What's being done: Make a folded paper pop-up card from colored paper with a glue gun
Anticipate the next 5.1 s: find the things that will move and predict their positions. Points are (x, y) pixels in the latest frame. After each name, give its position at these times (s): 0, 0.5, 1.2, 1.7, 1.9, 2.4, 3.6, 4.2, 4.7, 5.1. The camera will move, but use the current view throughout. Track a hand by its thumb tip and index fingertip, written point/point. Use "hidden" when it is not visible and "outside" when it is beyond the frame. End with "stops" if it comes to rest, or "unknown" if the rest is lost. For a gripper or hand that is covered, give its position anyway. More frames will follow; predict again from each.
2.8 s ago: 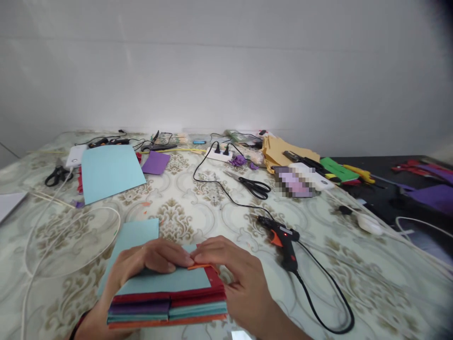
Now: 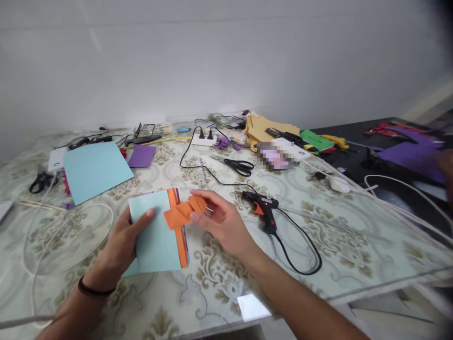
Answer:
light blue multicolored paper booklet: (157, 230) (136, 213) stops
folded orange paper: (185, 212) (185, 225) (180, 222) (176, 230) (175, 231) (172, 227) (186, 246) (185, 257) (166, 247) (161, 245)
left hand: (155, 207)/(153, 203) (185, 243)/(181, 215) (173, 232)/(175, 217) (168, 226)/(170, 220) (167, 222)/(167, 228) (166, 218)/(170, 233) (185, 243)/(175, 215) (182, 245)/(180, 224) (158, 220)/(155, 222) (152, 222)/(146, 228)
right hand: (189, 215)/(189, 195) (181, 219)/(187, 209) (180, 226)/(184, 196) (184, 224)/(182, 201) (184, 224)/(182, 215) (185, 230)/(182, 208) (190, 232)/(166, 219) (188, 230)/(171, 228) (214, 172)/(205, 174) (226, 165)/(228, 158)

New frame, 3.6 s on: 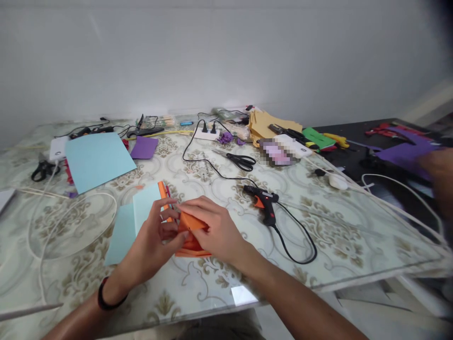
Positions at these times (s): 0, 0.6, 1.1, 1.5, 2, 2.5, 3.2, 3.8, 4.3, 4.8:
folded orange paper: (190, 233) (190, 244) (171, 234) (167, 232) (151, 221) (132, 207) (137, 205) (150, 210) (150, 219) (150, 225)
large black-handled scissors: (238, 160) (238, 160) (236, 159) (235, 159) (237, 170) (196, 232) (195, 236) (192, 236) (187, 242) (192, 249)
left hand: (189, 231)/(179, 204) (187, 232)/(185, 213) (164, 208)/(160, 211) (159, 210)/(152, 215) (143, 209)/(142, 202) (118, 202)/(130, 185) (125, 200)/(132, 179) (134, 220)/(147, 209) (146, 212)/(145, 207) (144, 221)/(150, 213)
right hand: (194, 221)/(172, 208) (192, 218)/(176, 217) (218, 164)/(209, 166) (229, 159)/(231, 152) (237, 175)/(222, 175) (220, 234)/(186, 262) (216, 231)/(189, 266) (207, 247)/(181, 254) (191, 265)/(176, 264) (199, 281)/(183, 260)

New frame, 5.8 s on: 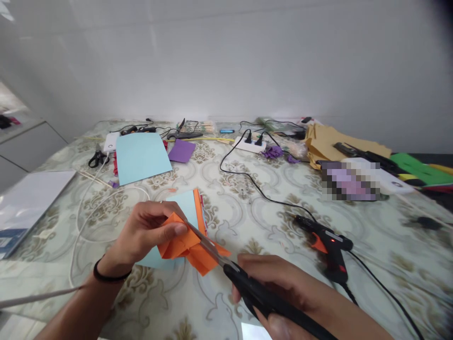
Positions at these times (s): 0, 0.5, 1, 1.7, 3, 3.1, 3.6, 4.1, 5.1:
folded orange paper: (186, 242) (185, 242) (187, 249) (185, 249) (176, 238) (176, 225) (209, 233) (213, 233) (187, 214)
large black-handled scissors: (239, 278) (237, 275) (237, 278) (240, 277) (241, 277) (243, 264) (247, 228) (256, 219) (234, 254)
left hand: (188, 225)/(186, 232) (191, 227)/(188, 233) (188, 238)/(189, 242) (183, 224)/(171, 253) (175, 205)/(166, 221) (172, 194)/(166, 211) (195, 215)/(193, 200) (209, 234)/(206, 220) (183, 215)/(177, 225)
right hand: (268, 334)/(233, 305) (266, 327)/(233, 297) (259, 322)/(238, 310) (273, 332)/(234, 304) (276, 320)/(231, 304) (263, 311)/(230, 288) (228, 245)/(232, 242) (242, 243)/(236, 228) (240, 290)/(223, 272)

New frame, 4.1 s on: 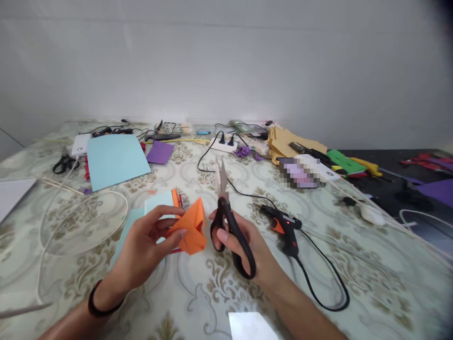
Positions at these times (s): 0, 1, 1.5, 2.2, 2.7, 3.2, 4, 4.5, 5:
folded orange paper: (190, 229) (165, 214) (161, 207) (171, 233) (167, 243) (162, 247) (171, 227) (179, 214) (158, 201)
large black-handled scissors: (226, 212) (208, 244) (207, 248) (209, 251) (208, 258) (208, 265) (204, 252) (204, 251) (212, 255)
left hand: (186, 230)/(183, 218) (161, 215)/(155, 225) (157, 214)/(152, 222) (160, 215)/(163, 206) (163, 215)/(166, 220) (154, 218)/(155, 219) (166, 217)/(179, 199) (175, 216)/(183, 213) (149, 198)/(146, 172)
right hand: (214, 233)/(210, 222) (211, 273)/(199, 262) (210, 273)/(201, 264) (215, 281)/(201, 270) (219, 298)/(200, 281) (231, 316)/(202, 291) (201, 290)/(197, 269) (195, 279)/(198, 264) (213, 295)/(203, 266)

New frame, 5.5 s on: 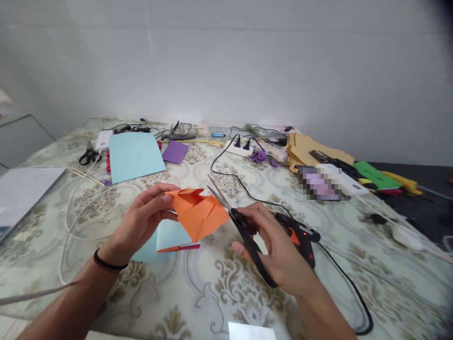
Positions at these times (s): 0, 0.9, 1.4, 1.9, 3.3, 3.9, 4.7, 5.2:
folded orange paper: (198, 212) (197, 237) (212, 237) (203, 227) (203, 205) (189, 219) (180, 218) (181, 223)
large black-handled scissors: (239, 223) (243, 213) (244, 212) (232, 219) (241, 216) (227, 242) (226, 250) (226, 250)
left hand: (174, 196)/(179, 190) (194, 223)/(194, 214) (211, 246)/(212, 221) (200, 222)/(196, 197) (189, 211)/(195, 194) (176, 203)/(179, 195) (168, 198)/(169, 190) (175, 205)/(181, 194)
right hand: (230, 239)/(230, 216) (226, 232)/(226, 220) (222, 230)/(229, 216) (215, 236)/(224, 222) (227, 226)/(227, 214) (224, 272)/(213, 246) (223, 281)/(217, 262) (219, 277)/(215, 261)

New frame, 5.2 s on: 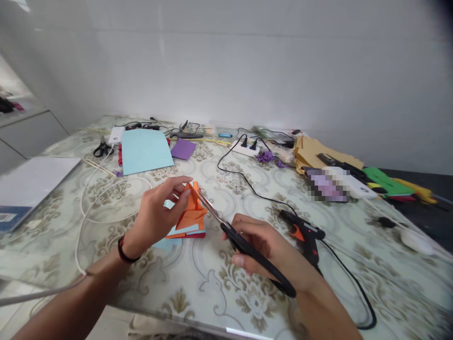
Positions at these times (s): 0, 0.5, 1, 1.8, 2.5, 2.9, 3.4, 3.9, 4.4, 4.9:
folded orange paper: (191, 208) (189, 208) (192, 209) (192, 215) (188, 215) (186, 219) (190, 222) (191, 209) (220, 241) (198, 219)
large black-handled scissors: (232, 234) (230, 232) (231, 232) (230, 233) (231, 238) (229, 236) (228, 235) (243, 217) (242, 211) (255, 214)
left hand: (186, 191)/(192, 181) (186, 190)/(192, 180) (188, 193)/(193, 183) (191, 201)/(196, 182) (183, 205)/(191, 202) (183, 208)/(194, 192) (185, 208)/(195, 197) (183, 191)/(188, 183) (213, 220)/(212, 213) (189, 194)/(189, 205)
right hand: (226, 257)/(221, 245) (225, 254)/(223, 246) (230, 261)/(223, 245) (224, 259)/(222, 247) (226, 267)/(225, 253) (221, 262)/(222, 246) (218, 261)/(221, 246) (236, 242)/(229, 228) (226, 227)/(231, 225) (258, 226)/(237, 232)

